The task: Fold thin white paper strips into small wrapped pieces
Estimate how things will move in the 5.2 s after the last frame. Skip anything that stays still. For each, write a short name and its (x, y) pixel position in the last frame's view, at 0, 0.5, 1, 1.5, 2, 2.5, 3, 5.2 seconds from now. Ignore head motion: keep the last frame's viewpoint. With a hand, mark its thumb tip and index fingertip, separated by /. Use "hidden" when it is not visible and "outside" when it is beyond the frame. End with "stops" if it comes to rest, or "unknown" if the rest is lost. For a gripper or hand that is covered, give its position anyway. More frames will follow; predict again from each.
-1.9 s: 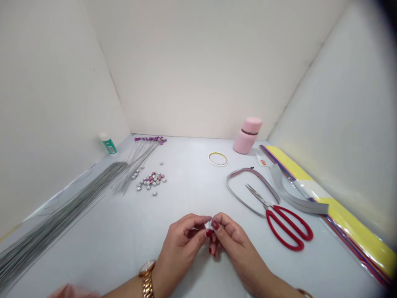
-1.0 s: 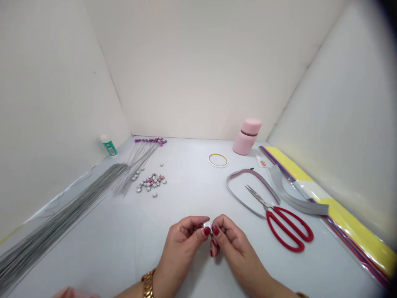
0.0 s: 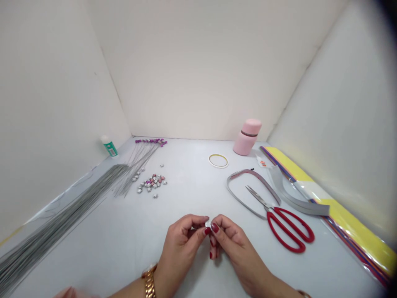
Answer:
small folded white paper piece: (209, 226) (211, 227) (209, 229) (211, 232) (210, 230) (209, 230) (209, 232) (192, 206)
left hand: (209, 226)/(211, 223) (212, 225)/(214, 229) (210, 231)/(214, 227) (214, 229)/(213, 236) (211, 226)/(212, 231) (210, 236)/(214, 231) (212, 232)/(212, 234) (189, 209)/(190, 207)

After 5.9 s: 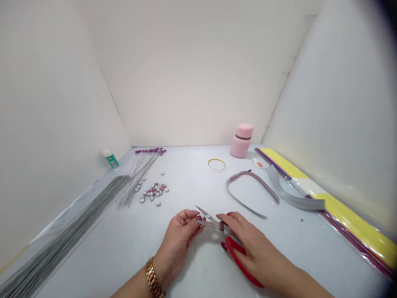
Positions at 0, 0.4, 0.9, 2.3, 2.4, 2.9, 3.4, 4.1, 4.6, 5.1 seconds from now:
small folded white paper piece: (202, 218) (202, 220) (202, 221) (207, 228) (210, 231) (213, 230) (215, 232) (219, 231) (225, 225) (223, 227)
red-handled scissors: (230, 238) (227, 238) (226, 238) (277, 213) stops
left hand: (202, 218)/(200, 216) (204, 219)/(201, 219) (204, 220)/(203, 220) (207, 226)/(205, 226) (210, 228)/(208, 230) (214, 234)/(218, 232) (215, 238)/(218, 235) (220, 234)/(223, 235) (226, 229)/(229, 233) (222, 233)/(228, 228)
right hand: (231, 241)/(216, 221) (229, 242)/(215, 225) (227, 241)/(215, 230) (218, 230)/(214, 237) (215, 232)/(213, 245) (219, 230)/(219, 244) (219, 232)/(220, 248) (224, 229)/(225, 246) (231, 227)/(230, 240) (227, 229)/(225, 241)

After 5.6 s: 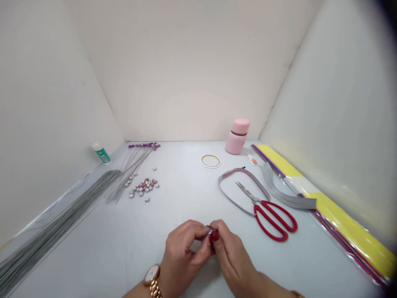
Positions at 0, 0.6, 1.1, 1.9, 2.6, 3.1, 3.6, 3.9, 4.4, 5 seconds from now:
small folded white paper piece: (210, 232) (212, 231) (209, 233) (207, 234) (207, 230) (206, 226) (206, 226) (207, 227) (206, 227) (205, 224)
left hand: (207, 237)/(212, 238) (206, 237)/(211, 235) (202, 237)/(204, 250) (203, 236)/(201, 251) (203, 233)/(207, 245) (204, 231)/(206, 240) (204, 231)/(204, 243) (204, 231)/(205, 242) (203, 229)/(207, 240) (203, 232)/(203, 242)
right hand: (214, 233)/(209, 243) (216, 234)/(209, 239) (216, 237)/(211, 244) (213, 238)/(211, 250) (214, 233)/(205, 230) (211, 230)/(202, 230) (211, 230)/(203, 229) (213, 232)/(204, 230) (213, 231)/(202, 226) (211, 230)/(204, 224)

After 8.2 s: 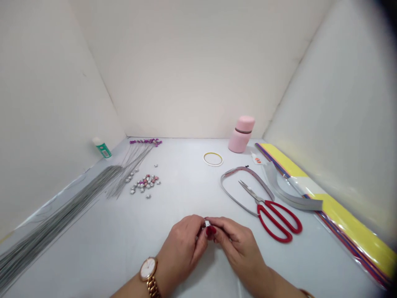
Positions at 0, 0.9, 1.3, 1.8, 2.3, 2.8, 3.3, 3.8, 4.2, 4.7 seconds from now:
small folded white paper piece: (207, 223) (208, 225) (208, 223) (209, 222) (212, 225) (210, 226) (211, 228) (212, 230) (211, 231) (211, 226)
left hand: (205, 231)/(208, 237) (205, 231)/(205, 241) (205, 228)/(206, 238) (204, 230)/(208, 239) (206, 230)/(212, 235) (206, 231)/(211, 234) (209, 232)/(209, 241) (205, 236)/(207, 249) (204, 236)/(207, 251) (207, 233)/(212, 239)
right hand: (215, 229)/(205, 225) (217, 231)/(206, 227) (218, 228)/(206, 226) (216, 230)/(206, 227) (219, 229)/(209, 224) (218, 230)/(211, 225) (220, 231)/(214, 235) (219, 235)/(216, 246) (219, 236)/(215, 249) (219, 233)/(210, 229)

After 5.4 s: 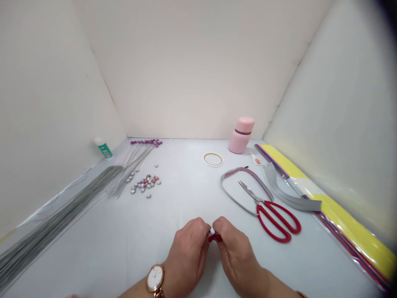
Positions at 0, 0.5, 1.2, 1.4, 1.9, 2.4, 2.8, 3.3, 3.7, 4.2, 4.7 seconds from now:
small folded white paper piece: (212, 231) (211, 229) (210, 228) (211, 228) (210, 228) (213, 233) (213, 234) (212, 225) (211, 223) (211, 223) (210, 227)
left hand: (205, 235)/(208, 247) (206, 232)/(208, 246) (209, 233)/(210, 241) (210, 234)/(210, 241) (209, 233)/(211, 244) (207, 238)/(210, 246) (206, 241)/(210, 252) (209, 232)/(216, 229) (207, 226)/(218, 221) (206, 225)/(212, 222) (209, 230)/(210, 233)
right hand: (221, 234)/(215, 245) (221, 233)/(216, 246) (218, 231)/(210, 230) (217, 233)/(209, 233) (216, 231)/(210, 235) (219, 237)/(214, 245) (222, 241)/(212, 245) (214, 222)/(210, 235) (214, 218)/(212, 237) (214, 217)/(211, 234) (212, 219)/(210, 239)

